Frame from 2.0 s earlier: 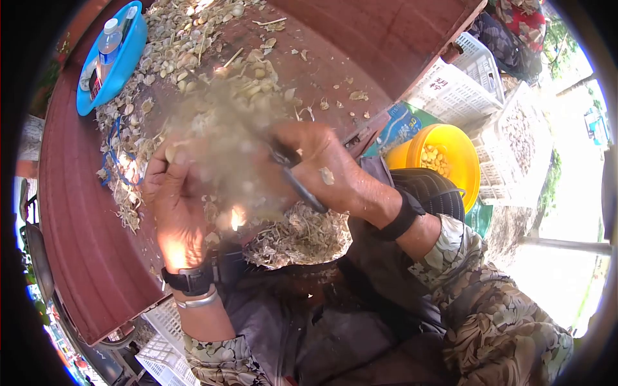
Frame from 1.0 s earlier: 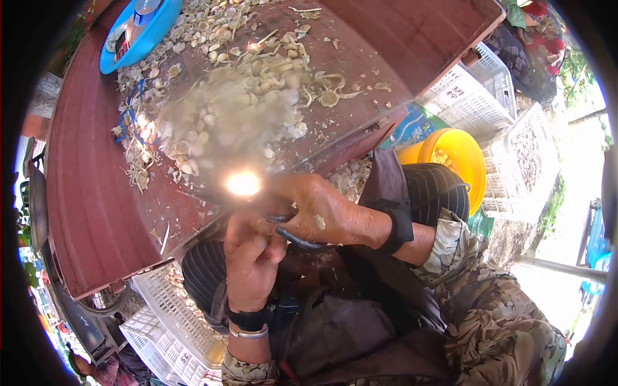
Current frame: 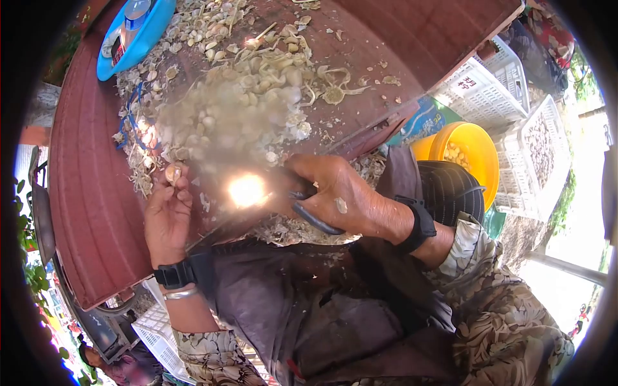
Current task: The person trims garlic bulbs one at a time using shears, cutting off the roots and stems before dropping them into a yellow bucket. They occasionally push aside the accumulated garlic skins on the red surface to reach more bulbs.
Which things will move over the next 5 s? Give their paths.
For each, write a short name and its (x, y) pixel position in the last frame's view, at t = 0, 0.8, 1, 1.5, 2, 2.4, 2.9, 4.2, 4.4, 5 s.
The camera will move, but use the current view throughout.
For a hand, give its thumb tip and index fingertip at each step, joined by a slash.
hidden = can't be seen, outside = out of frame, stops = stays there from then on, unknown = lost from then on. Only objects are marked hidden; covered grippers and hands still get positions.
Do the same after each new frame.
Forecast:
black metal shears: (285, 185) (277, 202) (276, 208) (299, 162) (445, 132) (330, 143) (288, 198) (315, 207) (302, 232) (316, 313)
garlic clove: (174, 174) (212, 200) (211, 204) (180, 270) hidden hidden hidden hidden hidden hidden
garlic clove: hidden hidden hidden hidden hidden hidden (209, 178) (236, 184) (234, 204) (241, 287)
left hand: (170, 184)/(171, 164) (212, 200)/(220, 185) (210, 205)/(219, 189) (176, 269)/(179, 256) (174, 256)/(176, 245) (208, 144)/(205, 134) (207, 189)/(205, 158) (235, 178)/(231, 170) (225, 215)/(219, 208) (236, 292)/(232, 282)
right hand: (285, 200)/(299, 188) (300, 220)/(309, 194) (288, 236)/(304, 217) (284, 184)/(301, 202) (458, 119)/(392, 169) (313, 159)/(329, 182) (296, 210)/(312, 191) (324, 241)/(352, 199) (317, 262)/(343, 226) (306, 337)/(329, 323)

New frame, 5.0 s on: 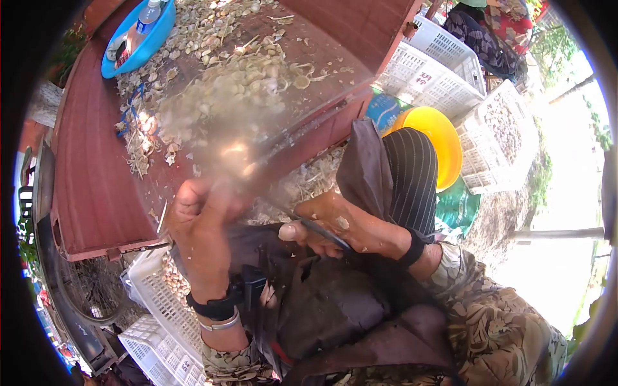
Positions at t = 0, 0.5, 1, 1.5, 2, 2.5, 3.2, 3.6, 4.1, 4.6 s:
black metal shears: (293, 215) (315, 150) (307, 128) (282, 180) (303, 167) (312, 145) (294, 179) (308, 168) (314, 172) (321, 157)
garlic clove: hidden hidden hidden hidden hidden hidden (246, 135) (278, 167) (290, 179) (293, 180)
left hand: (226, 185)/(223, 181) (148, 254)/(144, 242) (203, 138)/(204, 134) (208, 154)/(207, 143) (173, 194)/(175, 185) (221, 112)/(224, 104) (242, 162)/(231, 142) (282, 185)/(280, 169) (281, 185)/(278, 189) (289, 205)/(291, 200)
right hand: (284, 231)/(307, 239) (327, 135)/(300, 193) (308, 130)/(304, 175) (278, 197)/(300, 190) (288, 175)/(306, 175) (301, 151)/(311, 162) (301, 194)/(318, 187) (288, 183)/(295, 182) (292, 187)/(310, 173) (304, 177)/(306, 185)

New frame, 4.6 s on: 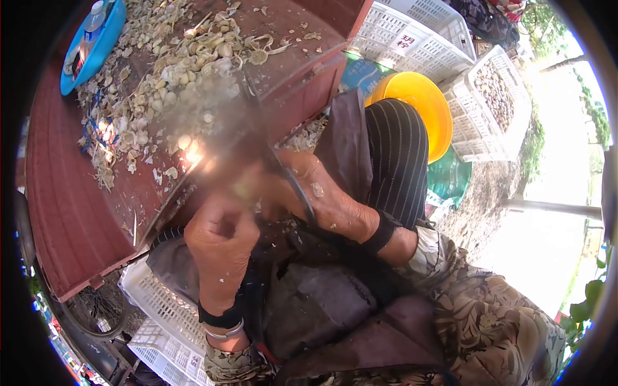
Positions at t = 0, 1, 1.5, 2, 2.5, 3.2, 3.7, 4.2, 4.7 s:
black metal shears: (272, 156) (502, 97) (235, 208) (240, 246) (300, 160) (323, 47) (243, 132) (222, 163) (226, 183)
garlic clove: hidden (187, 141) (158, 235) (175, 248) (255, 212) hidden hidden hidden hidden
garlic clove: hidden hidden hidden hidden hidden hidden hidden (153, 163) (162, 194)
left hand: (247, 214)/(249, 209) (184, 140)/(186, 136) (149, 241)/(153, 229) (165, 255)/(170, 243) (234, 215)/(237, 198) (110, 172)/(108, 165) (158, 123)/(156, 113) (163, 165)/(168, 156) (172, 197)/(174, 182)
right hand: (251, 189)/(259, 192) (490, 100)/(494, 99) (246, 247)/(261, 201) (249, 280)/(268, 248) (271, 209)/(274, 212) (285, 94)/(284, 90) (240, 156)/(252, 147) (245, 184)/(253, 144) (246, 210)/(264, 174)

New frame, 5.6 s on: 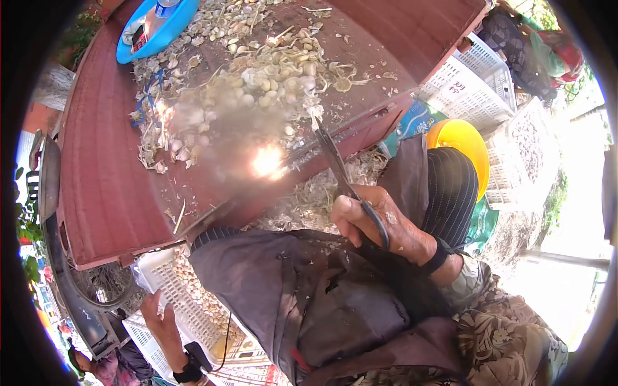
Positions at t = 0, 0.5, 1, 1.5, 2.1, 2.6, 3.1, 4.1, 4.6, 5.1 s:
black metal shears: (344, 183) (320, 181) (290, 215) (299, 238) (302, 236) (319, 226) (323, 205) (333, 198) (306, 242) (268, 262)
garlic clove: hidden (180, 154) (236, 183) (239, 219) (249, 218) (219, 233) hidden hidden hidden hidden
garlic clove: hidden hidden hidden hidden hidden hidden hidden (201, 150) (192, 222) (260, 299)
left hand: (164, 303)/(160, 293) (185, 149)/(183, 147) (216, 199)/(216, 178) (237, 225)/(229, 191) (246, 227)/(235, 190) (213, 239)/(209, 218) (171, 226)/(169, 213) (191, 150)/(201, 138) (184, 233)/(178, 205) (261, 305)/(251, 277)
right hand: (338, 202)/(349, 228) (311, 202)/(332, 217) (289, 246)/(315, 216) (297, 272)/(321, 236) (302, 260)/(331, 231) (306, 244)/(329, 256) (311, 225)/(325, 227) (317, 214)/(333, 218) (295, 266)/(317, 254) (257, 307)/(270, 291)

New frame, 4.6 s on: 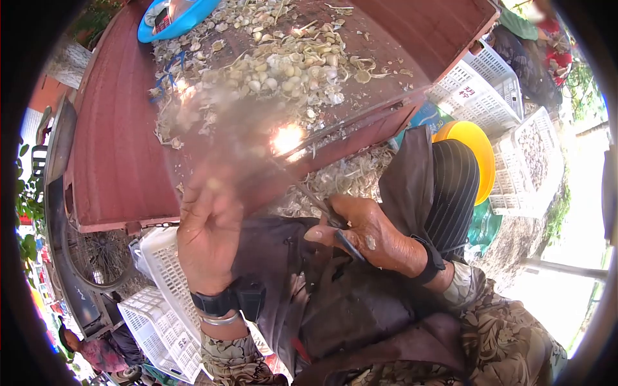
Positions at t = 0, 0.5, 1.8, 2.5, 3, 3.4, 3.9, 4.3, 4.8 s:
black metal shears: (326, 212) (292, 224) (485, 129) (353, 121) (316, 151) (330, 182) (377, 91) (377, 100) (336, 142)
garlic clove: (214, 183) (279, 264) hidden hidden hidden hidden hidden hidden hidden
garlic clove: hidden hidden hidden (197, 111) (263, 123) (271, 145) hidden hidden hidden
left hand: (205, 194)/(201, 166) (279, 271)/(273, 238) (56, 134)/(63, 127) (199, 115)/(199, 104) (255, 135)/(256, 119) (262, 154)/(266, 144) (206, 184)/(208, 175) (268, 80)/(266, 81) (264, 109)/(270, 100)
right hand: (314, 234)/(336, 227) (276, 270)/(289, 258) (461, 136)/(462, 137) (339, 135)/(353, 139) (316, 177)/(344, 158) (326, 206)/(337, 205) (376, 91)/(361, 132) (375, 107)/(370, 135) (337, 168)/(358, 154)

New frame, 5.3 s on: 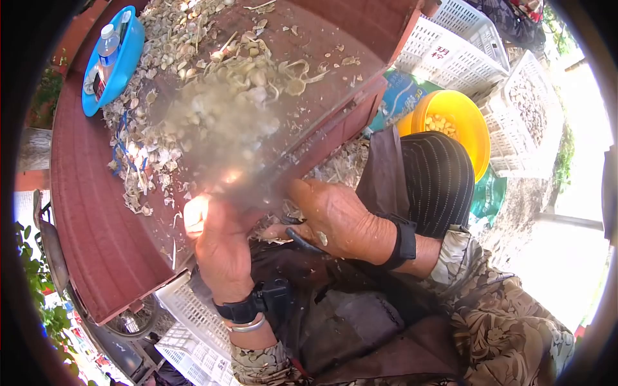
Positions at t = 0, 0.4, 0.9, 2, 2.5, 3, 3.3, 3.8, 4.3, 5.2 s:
black metal shears: (273, 203) (279, 223) (289, 205) (287, 213) (301, 227) (328, 173) (333, 175) (294, 213) (319, 203) (296, 198)
garlic clove: (228, 179) (219, 183) (260, 246) hidden hidden hidden hidden hidden hidden hidden
garlic clove: hidden hidden hidden hidden hidden (196, 142) (193, 141) (217, 214) (209, 187) (225, 195)
left hand: (215, 209)/(211, 187) (210, 207)/(204, 194) (271, 252)/(243, 213) (216, 211)/(210, 183) (236, 217)/(221, 188) (215, 137)/(214, 129) (212, 138)/(210, 130) (242, 214)/(235, 196) (210, 185)/(210, 172) (248, 190)/(250, 176)
right hand: (279, 232)/(302, 202) (265, 241)/(277, 232) (263, 234)/(267, 239) (286, 255)/(322, 214) (296, 257)/(320, 238) (313, 190)/(338, 198) (315, 192)/(339, 195) (312, 236)/(330, 209) (300, 221)/(330, 233) (304, 228)/(334, 199)

